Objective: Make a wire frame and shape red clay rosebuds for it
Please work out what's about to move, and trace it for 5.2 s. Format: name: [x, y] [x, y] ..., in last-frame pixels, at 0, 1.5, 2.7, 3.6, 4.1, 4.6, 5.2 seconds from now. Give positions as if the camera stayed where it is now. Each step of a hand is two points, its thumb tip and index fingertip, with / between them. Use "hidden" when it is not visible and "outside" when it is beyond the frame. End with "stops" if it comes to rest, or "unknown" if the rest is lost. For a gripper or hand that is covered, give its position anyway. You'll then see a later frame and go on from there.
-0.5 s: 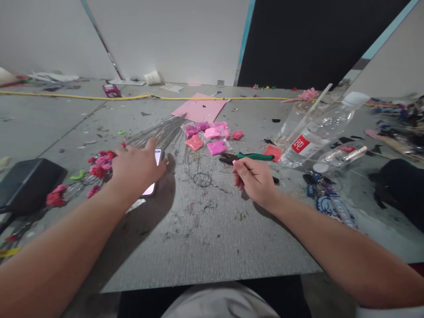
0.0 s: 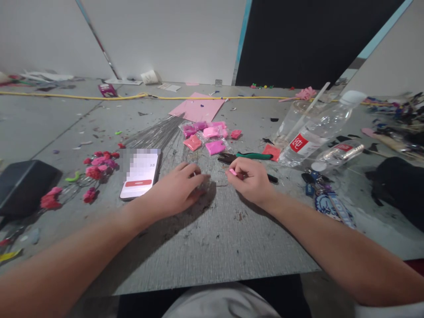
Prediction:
small pink clay lump: [233, 172] [224, 179] [224, 180] [226, 194] stops
red clay packet: [272, 152] [272, 152] [272, 152] [272, 152] [273, 154] [254, 138] [185, 162]
looped wire frame: [206, 180] [201, 182] [197, 181] [195, 182] [199, 186] [199, 184] [177, 184]
left hand: [199, 189]/[208, 180] [201, 186]/[205, 178] [202, 183]/[201, 182] [193, 183]/[197, 181] [198, 188]/[201, 187] [199, 186]/[202, 183] [196, 162]/[191, 169]
right hand: [227, 171]/[244, 180] [218, 179]/[220, 178] [219, 181]/[222, 182] [233, 171]/[225, 169] [259, 149]/[263, 145] [251, 135]/[250, 130] [187, 160]/[201, 156]

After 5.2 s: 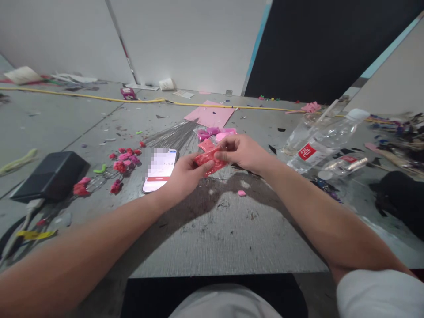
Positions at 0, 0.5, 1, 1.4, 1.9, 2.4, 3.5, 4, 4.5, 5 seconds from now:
red clay packet: [211, 160] [211, 159] [213, 158] [222, 172] stops
coral clay packet: [207, 146] [207, 146] [207, 146] [207, 146] [203, 146] [201, 153] [203, 161] [200, 155] [202, 153] [199, 151]
left hand: [216, 162]/[210, 168] [213, 160]/[209, 159] [217, 161]/[212, 170] [217, 176]/[214, 182] [204, 154]/[194, 143] [202, 150]/[198, 157] [203, 148]/[205, 149] [199, 143]/[198, 146] [196, 141]/[195, 144] [194, 143]/[193, 144]
right hand: [210, 159]/[221, 157] [221, 157]/[224, 162] [211, 169]/[216, 173] [220, 142]/[226, 145] [211, 142]/[215, 140] [207, 150]/[208, 145] [204, 153]/[207, 156] [201, 145]/[203, 144] [196, 140]/[199, 131] [191, 142]/[206, 140]

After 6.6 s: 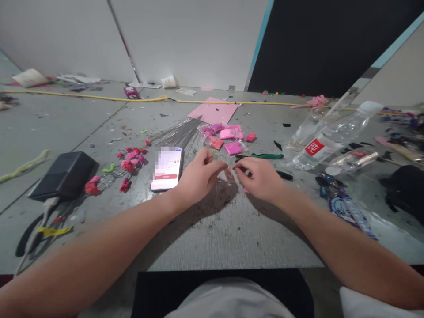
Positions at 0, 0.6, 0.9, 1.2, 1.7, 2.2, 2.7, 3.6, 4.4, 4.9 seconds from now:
small pink clay lump: [246, 190] [263, 148] [264, 146] [267, 141] [264, 143] hidden hidden hidden hidden hidden
red clay packet: [227, 173] [229, 162] [232, 160] [230, 159] [231, 164] [236, 179] [236, 183] stops
light pink clay packet: [228, 133] [228, 133] [228, 133] [228, 133] [228, 133] [228, 133] [227, 133] [215, 158] stops
left hand: [219, 168]/[227, 167] [220, 166]/[220, 167] [218, 167]/[216, 156] [218, 163]/[217, 163] [221, 165]/[221, 166] [221, 171]/[221, 171] [215, 164]/[214, 166] [215, 153]/[212, 163] [211, 164]/[208, 170] [212, 161]/[211, 168]
right hand: [237, 172]/[237, 178] [261, 150]/[259, 151] [260, 146]/[261, 146] [264, 142]/[263, 144] [259, 144]/[263, 143] [245, 131]/[244, 132] [231, 128]/[233, 129] [212, 159]/[218, 154] [216, 158]/[217, 157] [213, 158]/[212, 160]

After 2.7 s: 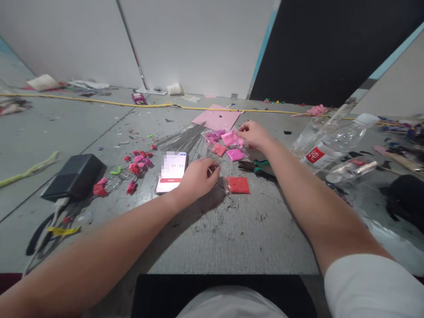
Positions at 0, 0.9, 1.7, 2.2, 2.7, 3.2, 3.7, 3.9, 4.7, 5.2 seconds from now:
light pink clay packet: [230, 139] [220, 163] [219, 163] [218, 163] [217, 165] [217, 166] [221, 163] [222, 166] stops
left hand: [219, 168]/[218, 171] [219, 158]/[216, 168] [215, 169]/[212, 174] [216, 165]/[214, 173] [214, 168]/[213, 172] [214, 164]/[210, 172] [216, 161]/[215, 158] [217, 161]/[218, 162] [217, 163]/[216, 166] [213, 160]/[213, 164]
right hand: [234, 135]/[236, 135] [216, 164]/[222, 159] [220, 162]/[221, 162] [216, 162]/[216, 164] [218, 167]/[215, 167] [215, 172]/[218, 167] [222, 161]/[216, 162] [222, 159]/[222, 161] [223, 164]/[220, 162] [218, 158]/[226, 164]

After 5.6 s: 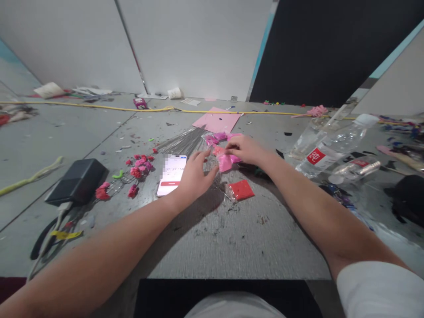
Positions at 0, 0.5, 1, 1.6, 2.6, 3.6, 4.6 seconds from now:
magenta clay packet: [211, 140] [209, 134] [208, 130] [207, 141] [224, 162] [216, 168] [219, 171]
left hand: [217, 166]/[214, 155] [218, 173]/[221, 170] [218, 176]/[221, 178] [206, 149]/[205, 151] [223, 165]/[221, 164] [225, 176]/[228, 169] [228, 175]/[227, 175]

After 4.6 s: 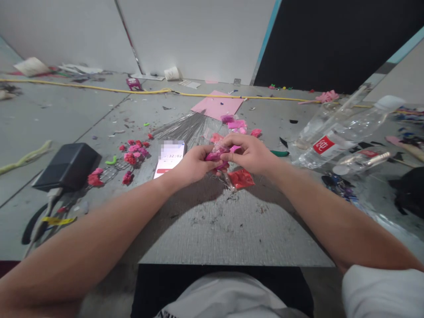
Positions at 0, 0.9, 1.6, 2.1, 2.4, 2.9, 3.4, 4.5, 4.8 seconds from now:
magenta clay packet: [218, 158] [223, 159] [214, 158] [219, 161] [219, 156] [226, 155] [228, 154] [226, 149] [215, 124]
small magenta clay lump: hidden hidden [251, 137] [272, 131] [285, 137] stops
left hand: [227, 163]/[226, 163] [225, 159]/[227, 157] [225, 165]/[221, 163] [223, 150]/[223, 152] [221, 147]/[220, 145] [219, 149]/[217, 152] [222, 150]/[218, 152] [218, 149]/[214, 140] [209, 148]/[207, 137]
right hand: [221, 159]/[220, 155] [225, 167]/[223, 158] [235, 142]/[245, 143] [268, 125]/[268, 125] [223, 146]/[229, 150] [223, 146]/[226, 148] [222, 148]/[227, 151] [222, 135]/[225, 140] [217, 120]/[222, 127]

